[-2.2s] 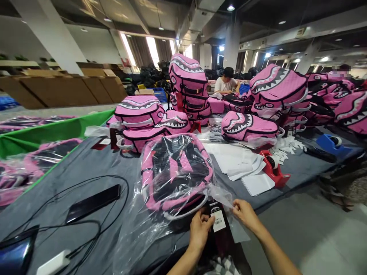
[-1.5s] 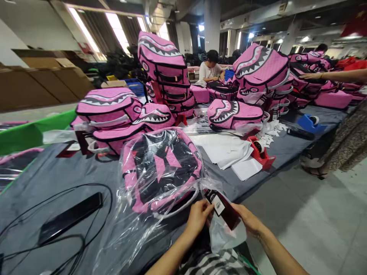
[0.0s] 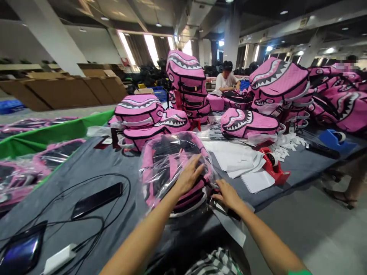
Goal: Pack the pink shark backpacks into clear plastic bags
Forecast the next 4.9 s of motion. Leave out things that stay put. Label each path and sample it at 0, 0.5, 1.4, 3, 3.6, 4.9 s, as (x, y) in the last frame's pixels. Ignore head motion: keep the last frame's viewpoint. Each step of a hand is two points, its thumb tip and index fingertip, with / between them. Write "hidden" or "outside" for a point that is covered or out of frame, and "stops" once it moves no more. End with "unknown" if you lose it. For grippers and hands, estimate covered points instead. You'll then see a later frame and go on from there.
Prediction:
pink shark backpack: (174, 170) (175, 168) (166, 175) (154, 181) (146, 187) (146, 186)
clear plastic bag: (172, 174) (171, 184) stops
black and red hang tag: (225, 210) (221, 212) (199, 234) stops
translucent white tag sleeve: (232, 228) (232, 228) hidden (215, 202) (211, 204) (213, 209)
left hand: (202, 167)/(202, 158) (204, 194)/(207, 191) (188, 215)/(191, 215) (191, 201)/(190, 207) (182, 211)/(187, 213) (188, 219)/(185, 208)
right hand: (214, 195)/(213, 182) (211, 190)/(214, 190) (197, 198)/(200, 200) (186, 203)/(187, 205) (191, 218)/(181, 212) (188, 205)/(188, 209)

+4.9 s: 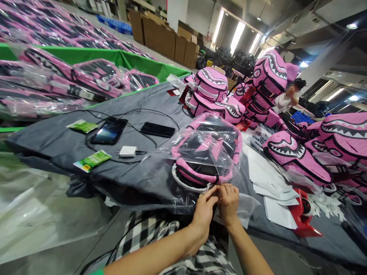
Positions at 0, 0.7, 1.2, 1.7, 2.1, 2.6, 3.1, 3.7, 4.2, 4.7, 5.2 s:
pink shark backpack: (206, 150) (207, 151) (191, 152) (201, 151) (203, 152) (209, 151) (207, 150) (207, 151) (207, 151) stops
black and red hang tag: (216, 217) (216, 217) (216, 217) (216, 217) (216, 217) (216, 217) (216, 217) (216, 217) (216, 217) (217, 222) (223, 241)
translucent white tag sleeve: (245, 209) (238, 210) (238, 210) (238, 210) (238, 210) (238, 210) (238, 210) (238, 210) (238, 210) (232, 227) (232, 226)
left hand: (218, 198)/(217, 188) (218, 190)/(216, 185) (218, 192)/(215, 190) (211, 188)/(209, 190) (214, 188)/(211, 189) (220, 191)/(217, 188) (219, 193)/(216, 185) (215, 189)/(213, 187) (216, 188)/(213, 188) (220, 208)/(217, 204) (223, 225)/(220, 222)
right hand: (220, 188)/(216, 190) (218, 187)/(219, 191) (267, 188)/(263, 193) (311, 220)/(312, 228) (322, 236)/(325, 247) (225, 211)/(229, 214) (218, 187)/(219, 189) (219, 191)/(217, 191) (214, 192)/(214, 196) (226, 214)/(224, 206) (226, 230)/(226, 228)

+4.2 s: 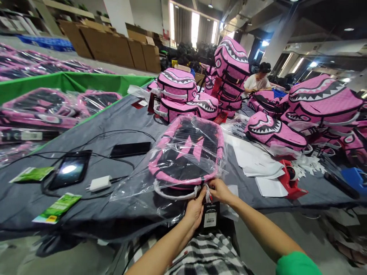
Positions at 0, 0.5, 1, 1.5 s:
black and red hang tag: (210, 217) (214, 217) (224, 232) (220, 217)
translucent white tag sleeve: (231, 203) (228, 217) (226, 216) (227, 209)
left hand: (207, 186)/(205, 187) (212, 204)/(211, 200) (218, 219)/(218, 216) (211, 217)/(204, 223)
right hand: (207, 190)/(208, 194) (222, 207)/(220, 200) (224, 221)/(225, 219) (228, 225)/(227, 222)

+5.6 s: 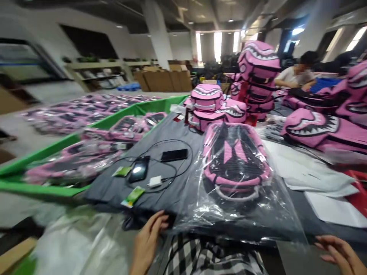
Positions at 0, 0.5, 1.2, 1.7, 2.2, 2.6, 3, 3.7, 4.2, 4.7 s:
pink shark backpack: (235, 158) (235, 158) (235, 158) (235, 158) (235, 158) (234, 156) (235, 156) (235, 155) (228, 156) (227, 156)
clear plastic bag: (236, 182) (234, 177) (227, 176) (230, 167) (232, 167) (231, 166) (232, 166) (231, 167) (225, 162) (225, 162)
left hand: (162, 216)/(164, 214) (188, 197)/(189, 202) (178, 206)/(178, 194) (175, 191)/(181, 190) (201, 181)/(194, 171) (234, 192)/(227, 187) (232, 183)/(228, 190) (234, 181)/(227, 190) (230, 185)/(223, 190) (230, 185)/(223, 190)
right hand: (324, 251)/(322, 244) (282, 200)/(287, 213) (293, 215)/(291, 208) (297, 194)/(296, 202) (289, 186)/(284, 189) (292, 187)/(286, 189) (301, 194)/(295, 199) (303, 190)/(300, 197) outside outside

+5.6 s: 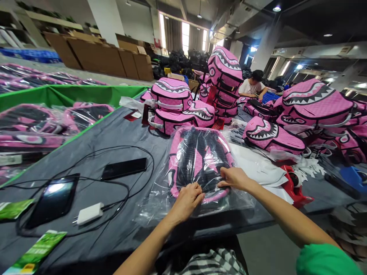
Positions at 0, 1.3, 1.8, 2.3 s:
clear plastic bag: (199, 176) (210, 173) stops
left hand: (204, 193)/(201, 202) (182, 194)/(178, 202) stops

